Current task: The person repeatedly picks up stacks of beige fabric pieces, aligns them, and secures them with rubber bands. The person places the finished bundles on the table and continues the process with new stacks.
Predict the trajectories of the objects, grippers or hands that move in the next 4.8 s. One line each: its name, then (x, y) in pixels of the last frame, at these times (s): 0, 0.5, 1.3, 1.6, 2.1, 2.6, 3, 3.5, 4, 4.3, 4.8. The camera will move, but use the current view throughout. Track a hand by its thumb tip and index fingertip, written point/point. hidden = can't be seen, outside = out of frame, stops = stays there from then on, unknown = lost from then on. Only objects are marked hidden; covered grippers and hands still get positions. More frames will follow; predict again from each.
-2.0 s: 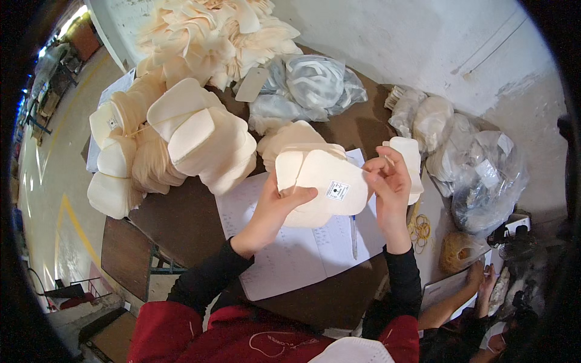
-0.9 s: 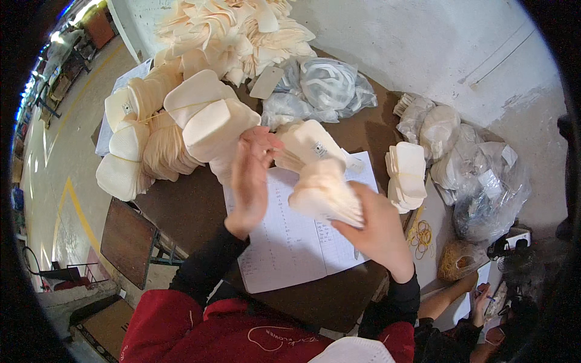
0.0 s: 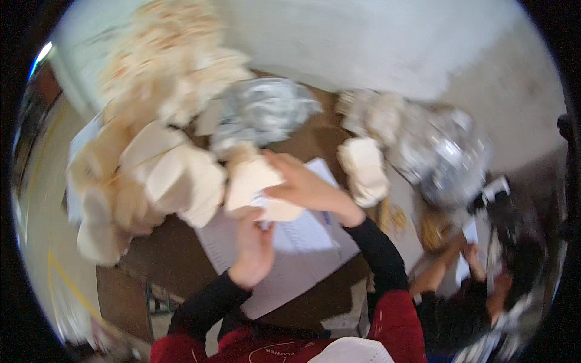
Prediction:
thick stack of beige fabric pieces: (261, 189) (264, 192) (287, 201) (290, 214) (285, 219) (294, 218) (264, 194) (291, 197) (301, 195) (287, 199) (290, 207)
left hand: (259, 210)/(257, 203) (255, 207)/(257, 186) (289, 223)/(280, 180) (279, 216)/(287, 201) (272, 222)/(286, 204) (263, 214)/(286, 198) (224, 207)/(254, 177) (287, 244)/(284, 203) (303, 223)/(278, 174) (266, 199)/(283, 188) (275, 211)/(287, 195)
right hand: (266, 195)/(266, 150) (266, 215)/(264, 157) (321, 196)/(341, 160) (329, 189)/(324, 178) (325, 194)/(332, 172) (336, 179)/(333, 176) (349, 172)/(346, 160) (300, 243)/(318, 176) (305, 215)/(341, 161) (290, 231)/(327, 177) (319, 217)/(327, 188)

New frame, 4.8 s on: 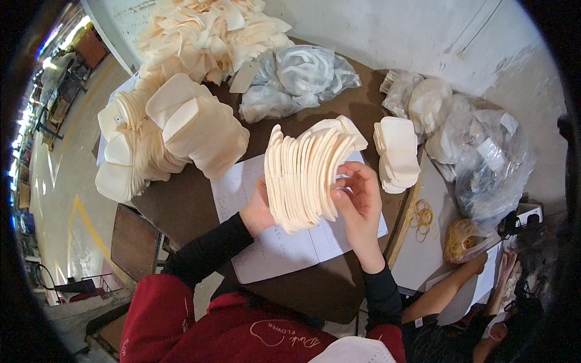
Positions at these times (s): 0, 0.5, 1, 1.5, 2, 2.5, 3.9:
thick stack of beige fabric pieces: (305, 177) (300, 182) (306, 184) (308, 184) (311, 184) stops
left hand: (291, 179)/(309, 165) (292, 193)/(305, 175) (287, 183)/(303, 170) (287, 172)/(305, 161) (287, 179)/(307, 170) (284, 173)/(307, 170) (286, 174)/(313, 170)
right hand: (331, 192)/(346, 162) (331, 199)/(361, 163) (339, 192)/(339, 180) (335, 195)/(337, 184) (335, 191)/(340, 174) (330, 194)/(334, 175) (317, 199)/(321, 191)

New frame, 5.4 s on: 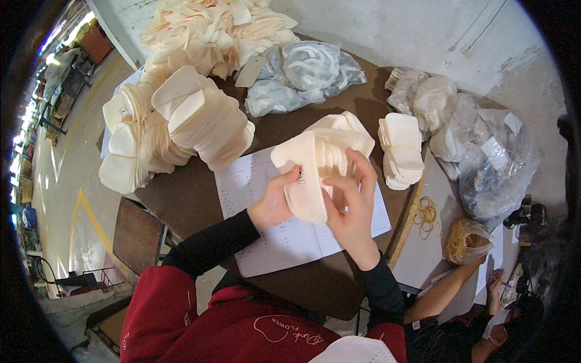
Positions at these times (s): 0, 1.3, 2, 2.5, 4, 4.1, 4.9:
thick stack of beige fabric pieces: (318, 172) (310, 154) (307, 160) (286, 186) (278, 160) (276, 161) (305, 182)
beige fabric piece with label: hidden (327, 151) (351, 148) stops
left hand: (294, 161)/(320, 159) (313, 172)/(307, 144) (304, 166)/(293, 142) (273, 216)/(287, 160) (258, 162)/(282, 150) (257, 161)/(282, 150) (274, 176)/(314, 175)
right hand: (320, 193)/(325, 180) (319, 191)/(323, 172) (352, 170)/(347, 169) (331, 183)/(344, 144) (426, 206)/(429, 203) (428, 206)/(432, 203) (415, 208)/(448, 185)

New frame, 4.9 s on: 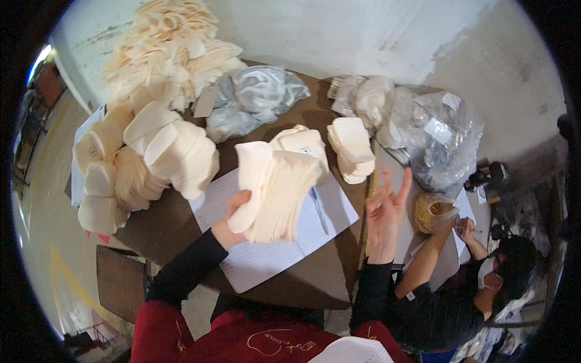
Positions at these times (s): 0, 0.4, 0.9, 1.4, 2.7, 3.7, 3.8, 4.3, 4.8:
thick stack of beige fabric pieces: (274, 192) (286, 194) (286, 182) (289, 180) (290, 225) (234, 135) (232, 133) (290, 111) (376, 135)
yellow rubber band: (385, 192) (339, 206) (310, 211) (292, 182) (295, 226) hidden hidden hidden hidden
left hand: (247, 192)/(281, 186) (276, 207)/(295, 193) (273, 198)/(285, 190) (286, 206)/(271, 168) (279, 233)/(296, 205) (224, 153)/(223, 139) (231, 148)/(229, 136) (346, 155)/(338, 147) (446, 216)/(440, 212)
right hand: (377, 194)/(401, 168) (336, 219)/(348, 156) (380, 292)/(362, 258) (304, 213)/(364, 169) (317, 196)/(324, 171) (268, 162)/(289, 129) (270, 151)/(291, 126) (332, 140)/(332, 129) (350, 137)/(345, 125)

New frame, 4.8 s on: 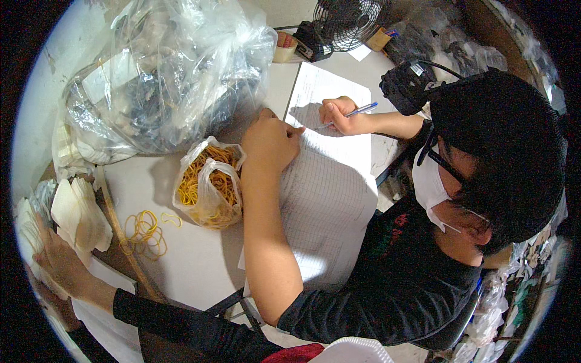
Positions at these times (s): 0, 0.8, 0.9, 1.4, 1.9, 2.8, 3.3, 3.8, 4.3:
thick stack of beige fabric pieces: (35, 247) (34, 237) (39, 239) (33, 221) (42, 207) (57, 141) (61, 200) stops
beige fabric piece with label: (78, 246) (78, 246) (78, 246) (78, 246) (78, 246) (78, 246) (78, 246) (78, 246) (78, 223)
yellow rubber band: hidden hidden hidden hidden (40, 211) (81, 121) (73, 180) (52, 199) (52, 199)
left hand: (290, 135)/(278, 136) (61, 227)/(64, 212) (55, 237)/(56, 222) (57, 249)/(55, 233) (62, 253)/(58, 236) (68, 236)/(62, 216) (57, 234)/(63, 212) (54, 290)/(53, 275) (77, 272)/(65, 261)
right hand: (45, 249)/(53, 216) (42, 240)/(51, 211) (41, 238)/(50, 210) (44, 230)/(52, 203) (53, 209)/(63, 185) (81, 160)/(95, 133) (72, 190)/(95, 173) (61, 182)/(67, 154) (83, 232)/(78, 222)

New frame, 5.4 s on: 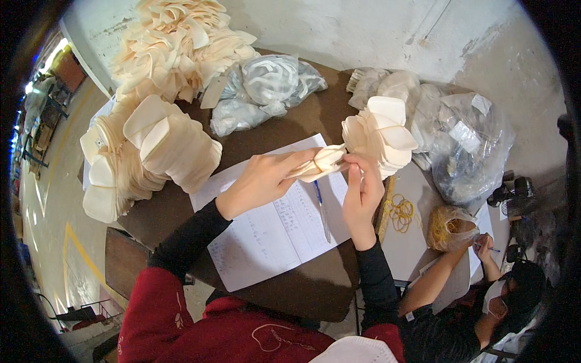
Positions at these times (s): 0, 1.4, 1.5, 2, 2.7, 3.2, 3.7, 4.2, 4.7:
thin stack of beige fabric pieces: (318, 163) (253, 160) (225, 151) (201, 155) (258, 184) (236, 185) (271, 182) (277, 187) (279, 186)
yellow rubber band: (320, 164) (368, 156) (344, 162) (334, 166) (292, 187) (304, 193) (340, 205) (325, 210) (326, 207)
left hand: (296, 175)/(308, 146) (239, 174)/(244, 153) (212, 157)/(225, 142) (193, 152)/(213, 140) (242, 183)/(261, 180) (228, 179)/(246, 174) (264, 204)/(266, 182) (256, 206)/(265, 177) (256, 201)/(261, 178)
right hand: (345, 165)/(344, 153) (361, 162)/(360, 156) (348, 165)/(345, 156) (335, 171)/(333, 165) (315, 188)/(312, 200) (372, 174)/(349, 144) (302, 203)/(344, 141) (285, 211)/(302, 159) (287, 204)/(298, 171)

